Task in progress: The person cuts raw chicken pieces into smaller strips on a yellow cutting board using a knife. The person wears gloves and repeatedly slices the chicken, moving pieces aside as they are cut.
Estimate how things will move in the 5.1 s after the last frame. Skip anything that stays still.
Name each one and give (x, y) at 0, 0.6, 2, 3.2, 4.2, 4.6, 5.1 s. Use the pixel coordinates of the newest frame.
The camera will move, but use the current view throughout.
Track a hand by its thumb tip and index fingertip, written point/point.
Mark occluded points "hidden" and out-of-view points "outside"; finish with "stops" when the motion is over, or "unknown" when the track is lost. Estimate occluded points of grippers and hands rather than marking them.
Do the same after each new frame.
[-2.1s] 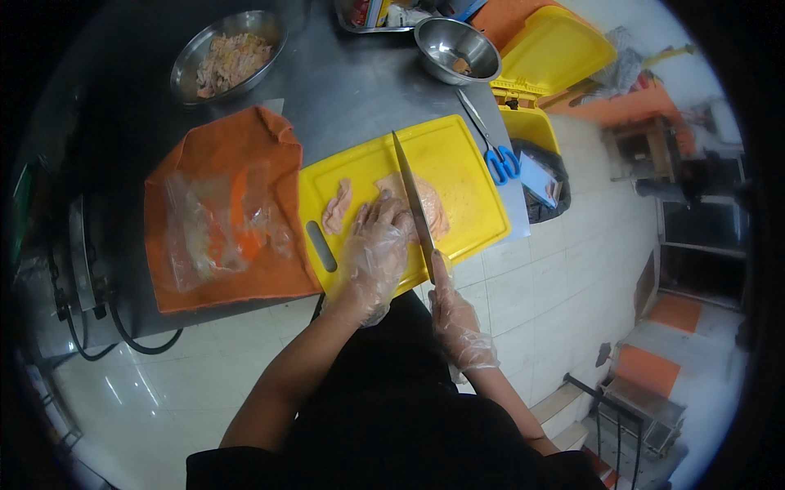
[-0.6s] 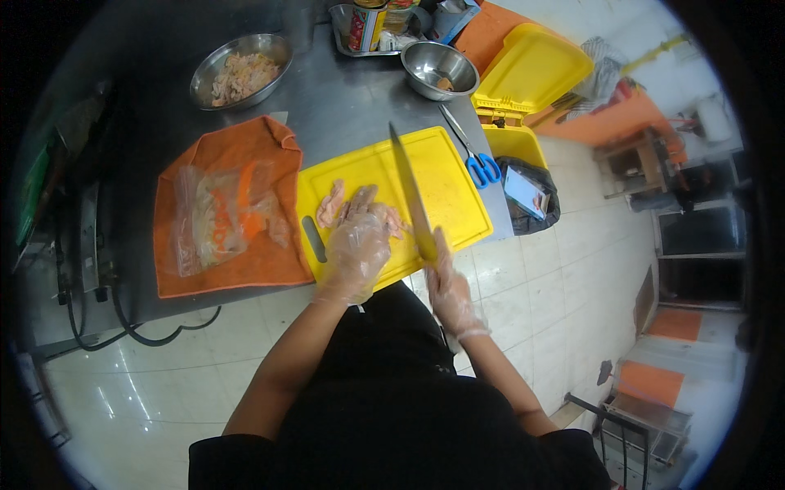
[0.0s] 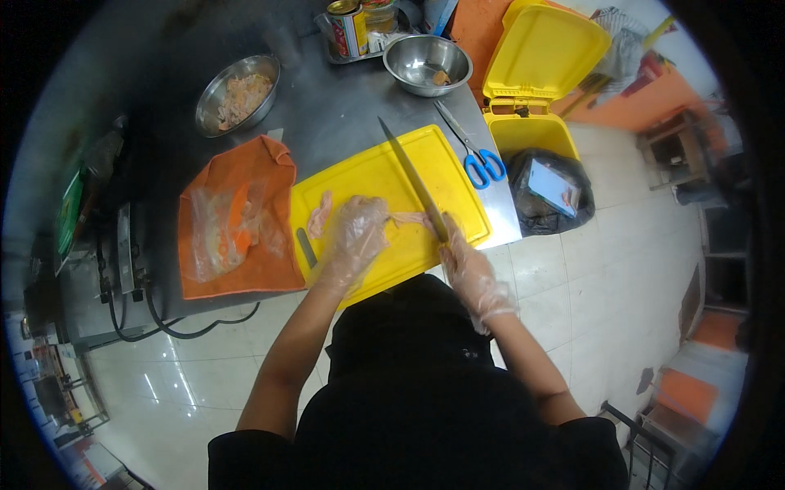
large knife with yellow handle: (428, 206) (419, 177) (430, 211) (417, 166) (436, 216) (430, 200) (388, 162)
long strip of raw chicken: (406, 219) (381, 208) (413, 214) hidden hidden hidden (367, 211)
left hand: (387, 225)/(385, 209) (327, 203)/(325, 197) (399, 233)/(399, 221) (422, 228)/(424, 210) (354, 259)/(350, 243) (364, 222)/(354, 219) (367, 209)/(363, 206)
right hand: (441, 246)/(444, 214) (436, 214)/(433, 184) (451, 270)/(447, 229) (428, 219)/(429, 179) (447, 258)/(452, 227) (427, 245)/(430, 238) (367, 198)/(381, 189)

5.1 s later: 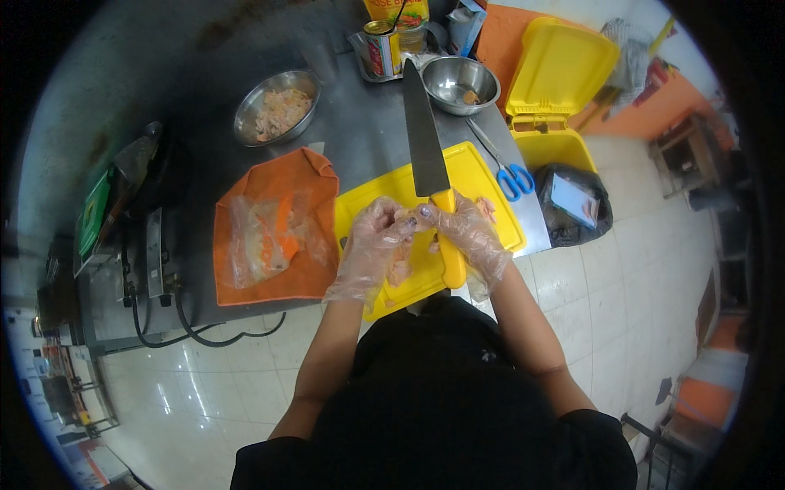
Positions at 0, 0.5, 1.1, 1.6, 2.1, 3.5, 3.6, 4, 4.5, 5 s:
large knife with yellow handle: (432, 175) (430, 163) (425, 155) (477, 181) (433, 223) (487, 200) (503, 211) (498, 227) (410, 214) (527, 214)
long strip of raw chicken: (412, 220) (403, 217) (401, 203) (431, 218) (426, 219) (431, 216) (432, 215) (430, 217) (345, 146) (236, 71)
small cut piece of raw chicken: (486, 209) (486, 209) (486, 209) (486, 209) (486, 209) (486, 209) (486, 209) (457, 219) (356, 141) (243, 74)
left hand: (414, 218)/(409, 215) (370, 193)/(388, 192) (383, 176)/(390, 179) (412, 224)/(409, 223) (398, 233)/(391, 216) (410, 236)/(404, 218) (417, 239)/(406, 224) (404, 204)/(399, 200) (410, 212)/(394, 205) (227, 70)/(235, 59)
right hand: (414, 208)/(423, 201) (414, 220)/(424, 208) (404, 222)/(413, 201) (475, 223)/(488, 206) (457, 282)/(452, 244) (489, 234)/(493, 195) (506, 260)/(512, 224) (504, 265)/(507, 237) (427, 263)/(424, 226) (526, 255)/(540, 217)

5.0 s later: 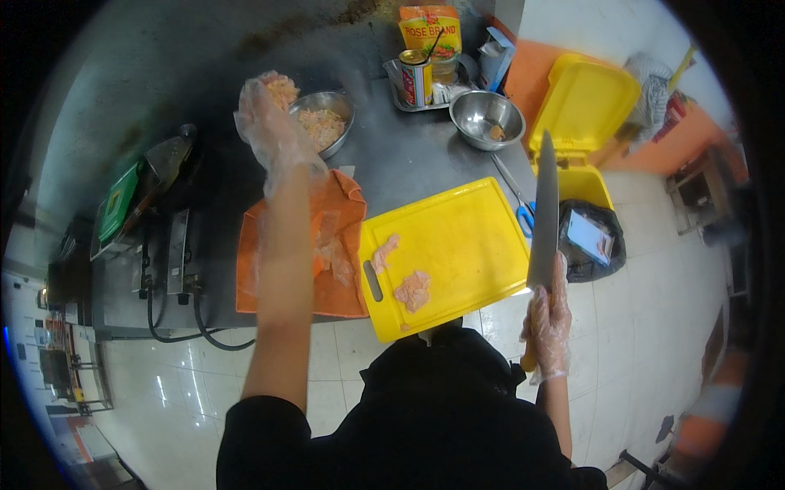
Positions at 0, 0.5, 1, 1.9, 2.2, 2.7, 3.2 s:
large knife with yellow handle: (542, 251) (511, 257) (511, 245) stops
broad piece of raw chicken skin: (413, 290) (413, 290) (415, 287) (428, 265) (443, 259) (441, 247) (444, 272)
left hand: (270, 87)/(278, 77) (335, 146)/(334, 146) (420, 285)/(411, 285) (433, 258)/(426, 258) (440, 238)/(439, 228) (414, 225)/(419, 216) (416, 250)/(415, 249)
right hand: (538, 290)/(554, 254) (515, 298)/(525, 261) (475, 276)/(473, 263) (438, 251)/(435, 247) (449, 225)/(444, 219) (453, 213)/(448, 214) (469, 245)/(464, 250)

